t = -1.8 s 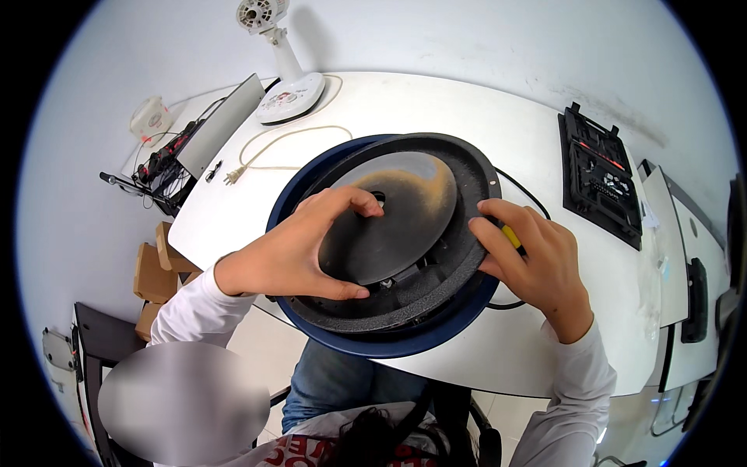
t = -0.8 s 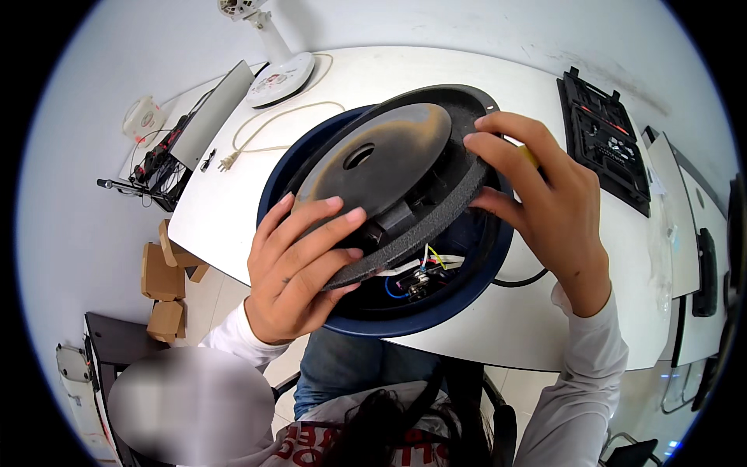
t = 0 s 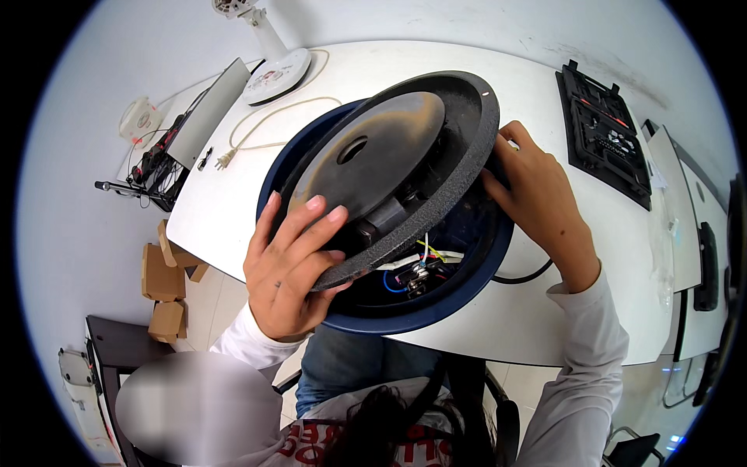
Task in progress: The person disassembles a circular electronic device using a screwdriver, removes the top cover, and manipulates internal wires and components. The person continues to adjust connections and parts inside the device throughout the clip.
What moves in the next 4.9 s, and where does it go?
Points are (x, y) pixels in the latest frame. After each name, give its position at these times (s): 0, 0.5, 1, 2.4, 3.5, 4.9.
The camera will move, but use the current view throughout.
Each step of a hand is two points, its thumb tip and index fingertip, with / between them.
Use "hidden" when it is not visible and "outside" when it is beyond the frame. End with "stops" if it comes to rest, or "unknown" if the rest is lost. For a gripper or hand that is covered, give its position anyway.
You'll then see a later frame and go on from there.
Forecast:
round black heating plate assembly: (391, 177) (396, 180) (394, 182) (433, 223) (455, 212) (408, 184)
black and yellow screwdriver: (514, 145) hidden hidden hidden (659, 218) (504, 58)
left hand: (360, 280)/(327, 250) (355, 275)/(316, 245) (354, 273)/(320, 254) (374, 351)/(383, 347) (357, 320)/(377, 290) (386, 313)/(380, 273)
right hand: (487, 173)/(484, 144) (486, 169)/(486, 135) (482, 150)/(486, 93) (559, 164)/(566, 127) (606, 205)/(597, 180) (522, 178)/(370, 107)

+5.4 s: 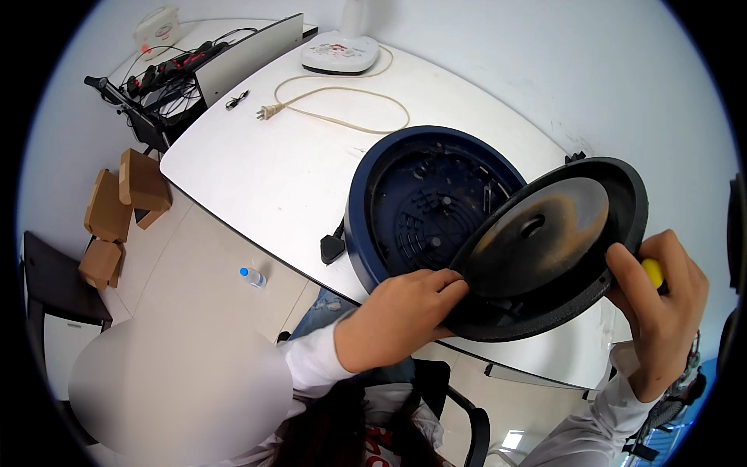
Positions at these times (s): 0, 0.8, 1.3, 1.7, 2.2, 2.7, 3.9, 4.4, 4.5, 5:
round black heating plate assembly: (546, 249) (541, 262) (536, 249) (527, 245) (525, 254) (551, 264) (562, 276) (507, 190) (496, 184) (463, 188)
black and yellow screwdriver: (651, 274) (651, 302) (648, 274) (639, 254) (637, 288) (664, 293) (664, 323) (629, 170) (611, 164) (518, 138)
small metal screw: hidden hidden hidden hidden (416, 210) hidden hidden (402, 169) (399, 163) (367, 171)
left hand: (449, 331)/(462, 289) (442, 205)/(449, 205) (454, 192)/(457, 189) (410, 171)/(412, 166) (409, 213)/(411, 208) (406, 190)/(404, 184) (408, 186)/(399, 181) (402, 174)/(396, 169) (394, 170)/(389, 166) (358, 166)/(354, 154)
right hand: (613, 282)/(610, 256) (607, 306)/(614, 278) (596, 290)/(608, 254) (578, 273)/(595, 242) (579, 310)/(614, 262) (614, 310)/(644, 258) (603, 336)/(638, 279) (559, 169)/(519, 110) (525, 146)/(487, 96) (424, 157)/(405, 116)

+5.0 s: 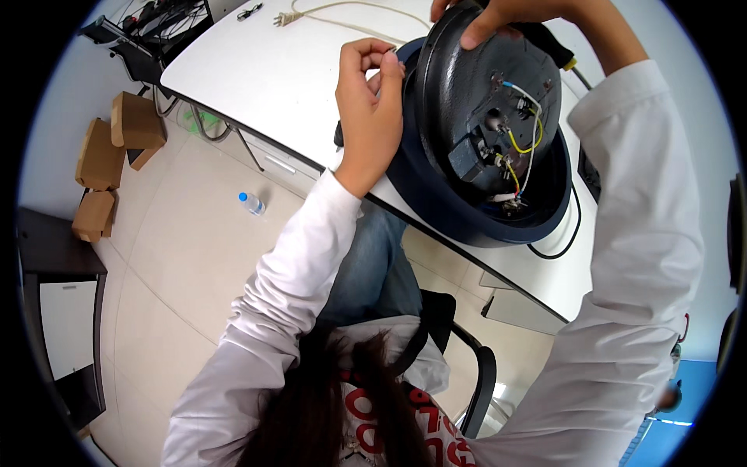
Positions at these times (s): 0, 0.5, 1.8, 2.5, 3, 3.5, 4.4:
black and yellow screwdriver: (556, 51) (602, 274) (490, 314) hidden hidden hidden (532, 284)
small metal screw: (400, 63) hidden hidden (457, 291) (460, 296) (458, 289) (431, 275)
left hand: (392, 56)/(386, 47) (453, 263)/(466, 242) (448, 299)/(458, 293) (449, 296)/(453, 294) (450, 307)/(455, 298) (451, 296)/(456, 288) (423, 282)/(432, 265)
right hand: (466, 51)/(441, 18) (535, 255)/(544, 235) (448, 303)/(455, 289) (447, 301)/(458, 294) (449, 304)/(462, 299) (445, 298)/(459, 294) (480, 273)/(497, 256)

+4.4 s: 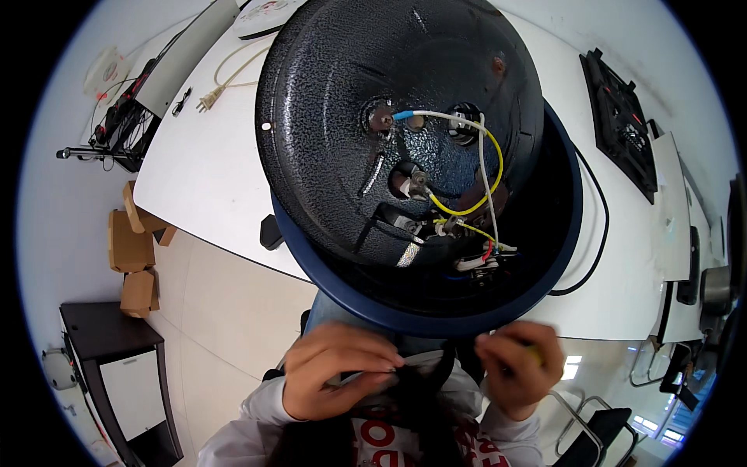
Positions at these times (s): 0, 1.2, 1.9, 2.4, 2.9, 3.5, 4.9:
black and yellow screwdriver: (533, 356) (507, 247) (548, 233) (531, 260) (547, 248) (559, 223) (647, 200)
metal thermostat with wires: (483, 265) (483, 265) (485, 262) (479, 267) (488, 263) (505, 271) (454, 269)
left hand: (390, 373)/(389, 363) (398, 284)/(398, 283) (401, 281)/(395, 282) (400, 279)/(392, 278) (404, 278)/(400, 274) (408, 273)/(408, 269) (461, 314)/(473, 294)
right hand: (470, 344)/(482, 331) (478, 236)/(494, 226) (505, 242)/(513, 209) (521, 269)/(525, 252) (522, 259)/(526, 246) (529, 261)/(516, 241) (596, 158)/(569, 131)

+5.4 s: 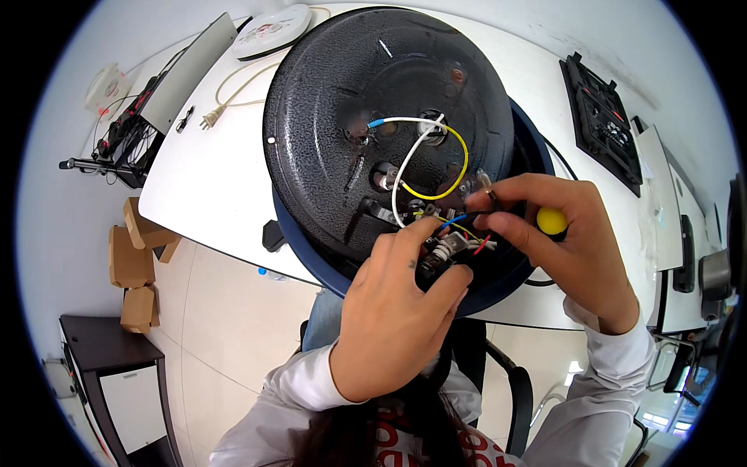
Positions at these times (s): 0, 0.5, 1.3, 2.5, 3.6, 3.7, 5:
black and yellow screwdriver: (552, 222) (535, 190) (495, 171) hidden hidden hidden hidden
metal thermostat with wires: (444, 251) (434, 240) (436, 238) (442, 235) (443, 237) (445, 240) (468, 237)
left hand: (451, 295)/(461, 275) (409, 286)/(412, 272) (405, 305)/(418, 298) (421, 291)/(421, 271) (391, 276)/(403, 263) (390, 275)/(403, 262) (444, 315)/(438, 299)
right hand: (494, 223)/(483, 203) (486, 204)/(475, 191) (455, 191)/(460, 178) (463, 272)/(459, 224) (479, 254)/(456, 241) (478, 253)/(457, 239) (471, 264)/(478, 216)

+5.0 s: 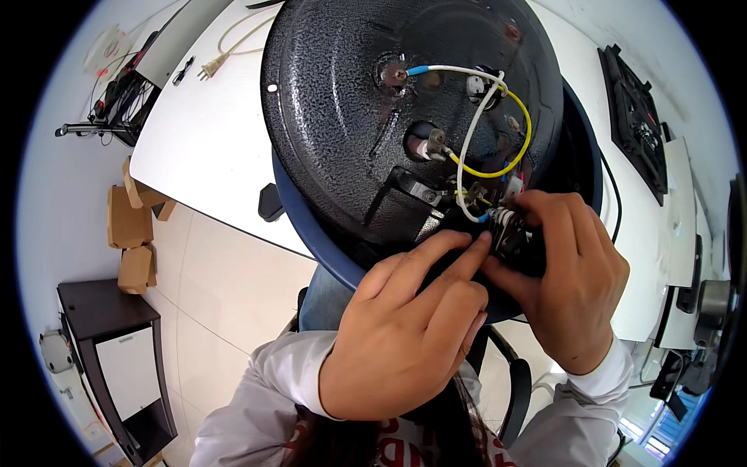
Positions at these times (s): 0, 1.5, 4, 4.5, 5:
black and yellow screwdriver: hidden (559, 260) (641, 404) (636, 381) (636, 375)
metal thermostat with wires: (507, 226) (482, 209) (494, 231) stops
left hand: (472, 316)/(470, 300) (406, 269)/(421, 256) (421, 353)/(435, 335) (428, 360)/(438, 341) (426, 352)/(438, 330)
right hand: (503, 256)/(524, 204) (523, 245)/(507, 190) unknown

